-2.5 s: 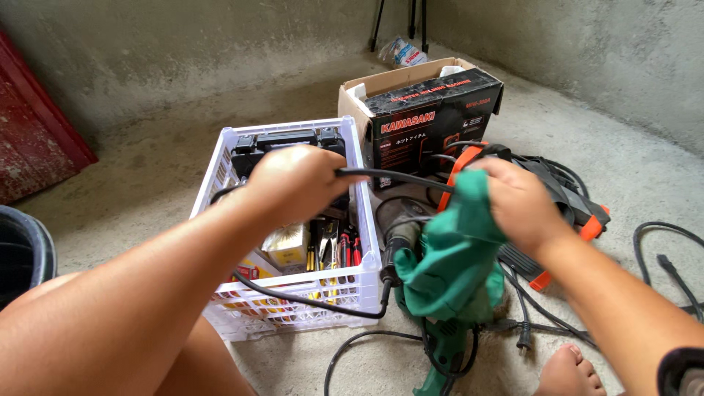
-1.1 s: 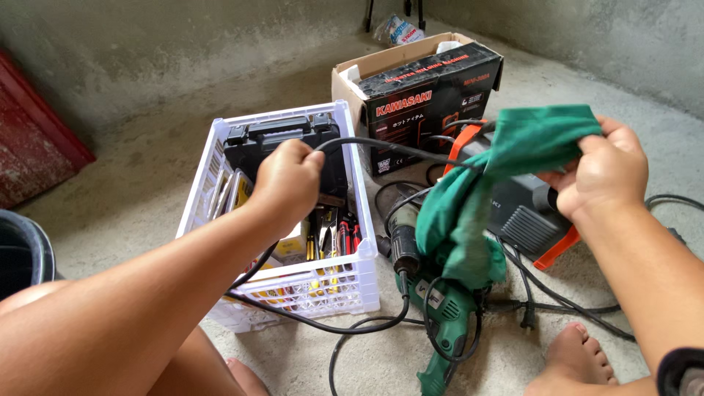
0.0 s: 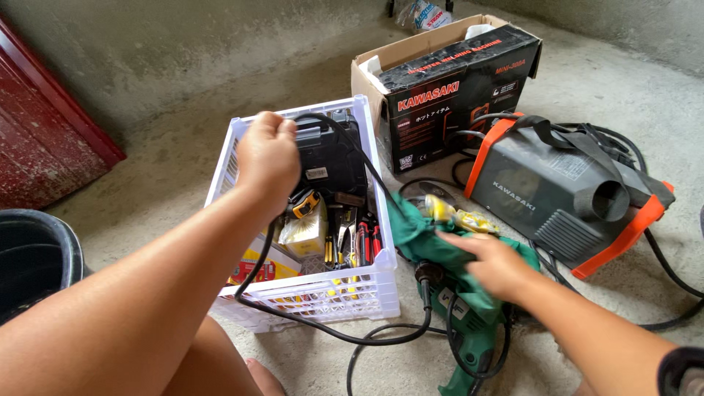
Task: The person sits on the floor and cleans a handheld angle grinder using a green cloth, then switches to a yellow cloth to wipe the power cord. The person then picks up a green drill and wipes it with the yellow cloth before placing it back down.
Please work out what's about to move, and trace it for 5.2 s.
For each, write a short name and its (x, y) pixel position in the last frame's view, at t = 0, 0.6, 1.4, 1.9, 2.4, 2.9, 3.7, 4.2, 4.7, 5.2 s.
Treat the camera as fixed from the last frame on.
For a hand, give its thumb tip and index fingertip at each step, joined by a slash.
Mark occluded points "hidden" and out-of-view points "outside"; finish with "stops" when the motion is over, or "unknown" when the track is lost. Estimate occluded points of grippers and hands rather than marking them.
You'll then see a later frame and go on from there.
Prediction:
green cloth: (451, 247) (526, 231) (506, 392) stops
yellow patterned cloth: (456, 217) (456, 217) (426, 183) (446, 236) (403, 308) (414, 310) (410, 278) (459, 283) (433, 286) (472, 280)
black power cord: (297, 119) (310, 135) (346, 172) (379, 168) (437, 179) (416, 222) (400, 236) (453, 259) (429, 240) (464, 255)
left hand: (290, 122)/(290, 130) (313, 142)/(312, 152) (347, 178)/(347, 190) (380, 181)/(377, 187) (437, 186)/(445, 184) (435, 222)/(439, 224) (420, 234)/(418, 246) (418, 292)/(409, 282) (414, 260)/(403, 254) (415, 294)/(419, 284)
right hand: (476, 269)/(448, 240) (511, 241)/(507, 224) (442, 221)/(440, 210) (463, 240)/(466, 242) (493, 202)/(464, 178) (452, 213)/(436, 203) (437, 214)/(419, 209) (501, 209)/(489, 206) (464, 208)/(452, 205) (499, 207)/(495, 202)

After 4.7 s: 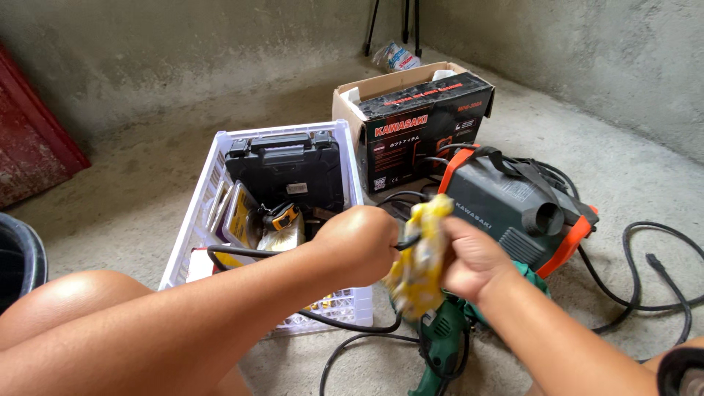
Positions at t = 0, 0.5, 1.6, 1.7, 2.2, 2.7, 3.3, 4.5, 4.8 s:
yellow patterned cloth: (421, 259) (445, 270) (467, 271) (461, 266) (428, 254) (427, 238) (428, 230) (432, 231) (394, 248)
black power cord: (405, 244) (434, 259) (422, 295) (381, 270) (401, 213) (403, 200) (391, 183) (411, 203) (363, 253)
left hand: (394, 258)/(384, 255) (396, 287)/(399, 279) (390, 314)/(382, 305) (361, 280)/(353, 276) (396, 224)/(389, 224) (399, 201)/(384, 208) (361, 176)/(363, 178) (399, 212)/(399, 227) (388, 191)/(383, 215)
right hand: (433, 218)/(423, 215) (460, 221)/(457, 217) (483, 220)/(479, 214) (483, 212)/(477, 210) (437, 196)/(425, 193) (446, 189)/(436, 186) (460, 184)/(448, 177) (450, 172)/(445, 167) (401, 195)/(387, 195)

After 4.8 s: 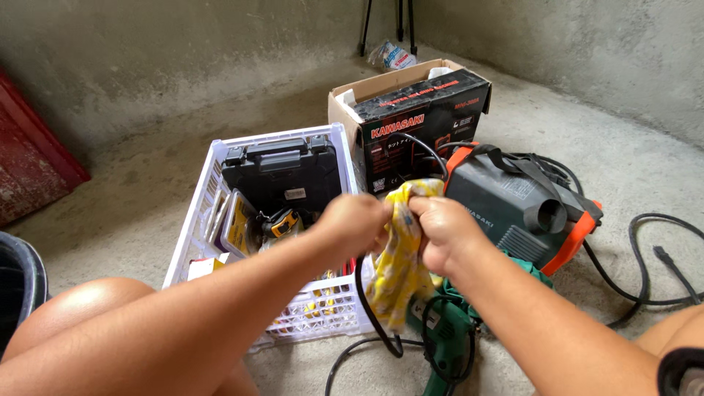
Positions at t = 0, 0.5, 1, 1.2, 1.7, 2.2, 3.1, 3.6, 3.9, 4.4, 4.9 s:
yellow patterned cloth: (399, 253) (392, 253) (405, 302) (419, 284) (414, 309) (393, 288) (402, 244) (407, 267) (406, 267) (418, 267) (421, 270)
black power cord: (368, 259) (376, 264) (373, 174) (423, 185) (370, 195) (371, 205) (433, 165) (448, 174) (437, 176) (405, 240) (415, 232)
left hand: (392, 196)/(388, 220) (393, 170)/(400, 185) (355, 141)/(360, 156) (424, 189)/(420, 201) (362, 146)/(360, 151) (381, 172)/(385, 184) (406, 233)/(398, 228) (409, 245)/(414, 239) (406, 247)/(402, 249) (371, 300)/(358, 284) (410, 228)/(406, 238)
right hand: (406, 199)/(392, 199) (372, 221)/(355, 228) (407, 271)/(408, 282) (417, 225)/(408, 237) (422, 304)/(418, 298) (379, 258)/(377, 260) (418, 193)/(411, 190) (423, 202)/(417, 201) (414, 203)/(406, 199) (497, 179)/(485, 174) (445, 208)/(431, 205)

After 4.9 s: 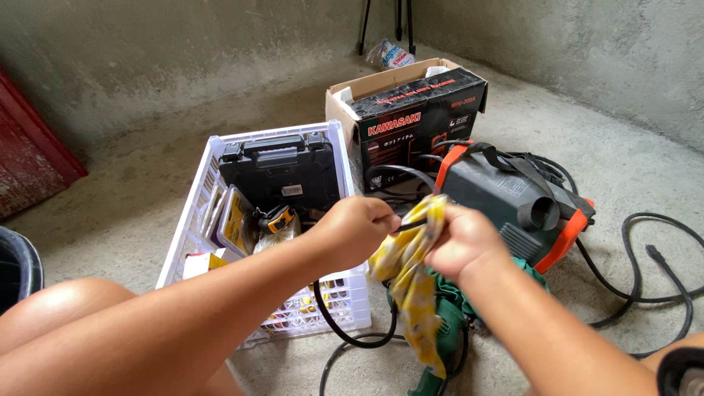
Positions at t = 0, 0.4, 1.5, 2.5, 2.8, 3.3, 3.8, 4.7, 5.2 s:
yellow patterned cloth: (412, 264) (454, 272) (428, 275) (487, 281) (468, 278) (466, 281) (475, 255) (465, 246) (435, 237)
grey and black angle grinder: (400, 226) (400, 226) (400, 226) (400, 226) (451, 206) (427, 216) (416, 223) (403, 217) hidden
black power cord: (405, 227) (369, 252) (375, 272) (444, 333) (462, 304) (458, 306) (466, 299) (459, 257) (397, 231)
left hand: (399, 222)/(395, 233) (330, 251)/(320, 257) (351, 289)/(344, 300) (436, 239)/(423, 234) (417, 268)/(394, 256) (425, 262)/(404, 271) (425, 258)/(411, 276) (456, 218)/(457, 237) (422, 203)/(418, 212)
right hand: (435, 203)/(421, 200) (480, 206)/(468, 199) (443, 218)/(431, 214) (508, 248)/(497, 247) (478, 244)/(466, 251) (467, 240)/(459, 246) (487, 217)/(479, 216) (469, 187)/(458, 188) (441, 189)/(427, 188)

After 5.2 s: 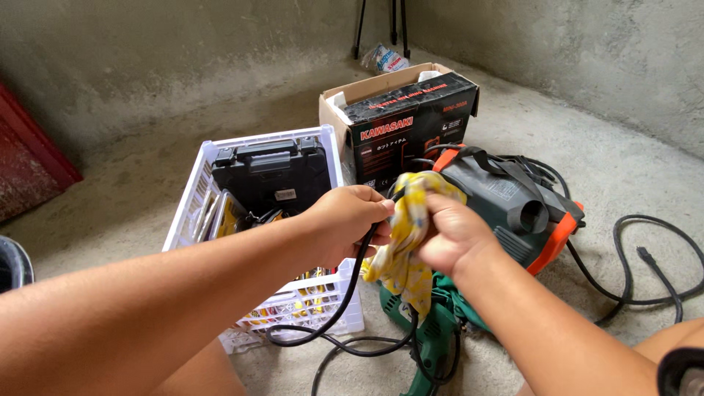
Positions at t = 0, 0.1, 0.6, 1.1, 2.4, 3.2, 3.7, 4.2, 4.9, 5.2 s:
yellow patterned cloth: (407, 240) (394, 241) (433, 250) (373, 266) (410, 284) (412, 291) (406, 295) (403, 286) (433, 271) (403, 284)
black power cord: (368, 233) (361, 236) (400, 228) (355, 218) (374, 239) (375, 237) (380, 235) (370, 242) (337, 203) (351, 205)
left hand: (392, 206)/(389, 214) (384, 207)/(381, 215) (384, 243)/(376, 249) (361, 242)/(348, 243) (368, 247)/(363, 240) (368, 242)/(366, 237) (363, 250)/(363, 245) (356, 247)/(348, 241) (333, 209)/(322, 207) (344, 210)/(331, 214)
right hand: (413, 192)/(399, 191) (390, 200)/(380, 198) (448, 182)/(442, 177) (369, 226)/(362, 226) (386, 239)/(378, 242) (391, 239)/(383, 239) (386, 243)/(380, 242) (389, 239)/(379, 235) (456, 211)/(447, 207) (417, 226)/(405, 227)

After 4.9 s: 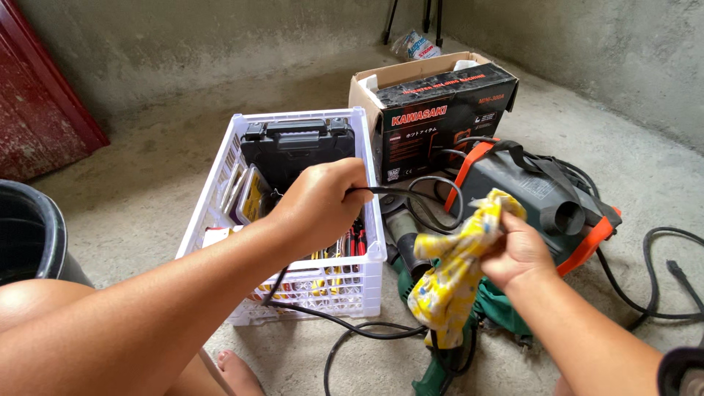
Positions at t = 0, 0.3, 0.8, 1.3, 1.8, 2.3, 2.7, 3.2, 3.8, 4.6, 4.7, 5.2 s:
yellow patterned cloth: (459, 267) (426, 278) (398, 277) (449, 261) (418, 265) (419, 265) (469, 223) (431, 241) (425, 248) (432, 273) (436, 272) (444, 263)
black power cord: (374, 190) (386, 193) (396, 225) (417, 276) (412, 203) (412, 192) (411, 195) (408, 193) (411, 217) (431, 261) (438, 250) (398, 286)
left hand: (370, 196)/(359, 194) (379, 198)/(365, 201) (398, 235)/(387, 239) (406, 293)/(391, 298) (388, 212)/(391, 213) (432, 211)/(433, 223) (413, 188)/(419, 203) (407, 185)/(414, 200) (410, 227)/(402, 235) (441, 266)/(427, 282) (447, 257)/(437, 269) (376, 307)/(355, 314)
right hand: (489, 207)/(479, 203) (445, 220)/(433, 220) (406, 212)/(390, 211) (473, 201)/(464, 195) (441, 200)/(428, 195) (441, 205)/(429, 198) (486, 176)/(471, 173) (446, 185)/(424, 188) (445, 193)/(433, 188) (451, 223)/(435, 216) (460, 222)/(443, 213) (468, 206)/(462, 198)

